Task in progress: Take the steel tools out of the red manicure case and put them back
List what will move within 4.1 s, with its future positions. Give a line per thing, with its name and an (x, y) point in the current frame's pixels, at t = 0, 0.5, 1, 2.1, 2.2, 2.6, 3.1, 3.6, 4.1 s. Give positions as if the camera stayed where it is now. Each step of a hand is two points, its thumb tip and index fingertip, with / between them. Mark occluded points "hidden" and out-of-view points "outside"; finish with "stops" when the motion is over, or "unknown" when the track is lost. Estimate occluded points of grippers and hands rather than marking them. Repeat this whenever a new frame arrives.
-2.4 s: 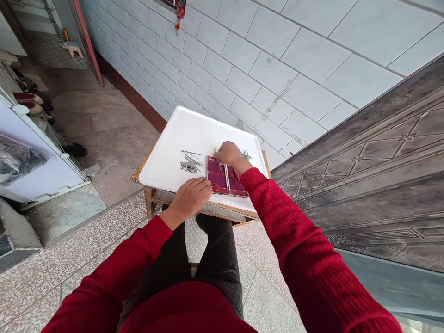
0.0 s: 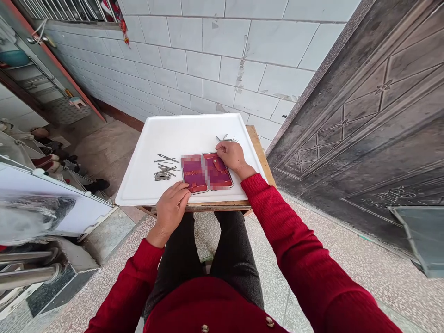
red manicure case: (206, 172) (207, 172) (204, 170) (204, 163) stops
left hand: (188, 193)/(192, 192) (187, 194)/(192, 192) (194, 151)/(196, 156) (198, 151)/(203, 157) stops
right hand: (221, 151)/(216, 151) (225, 147)/(220, 146) (236, 141)/(232, 139) (236, 144)/(235, 141) (236, 144)/(234, 143) (236, 144)/(234, 144) (232, 145)/(230, 149) stops

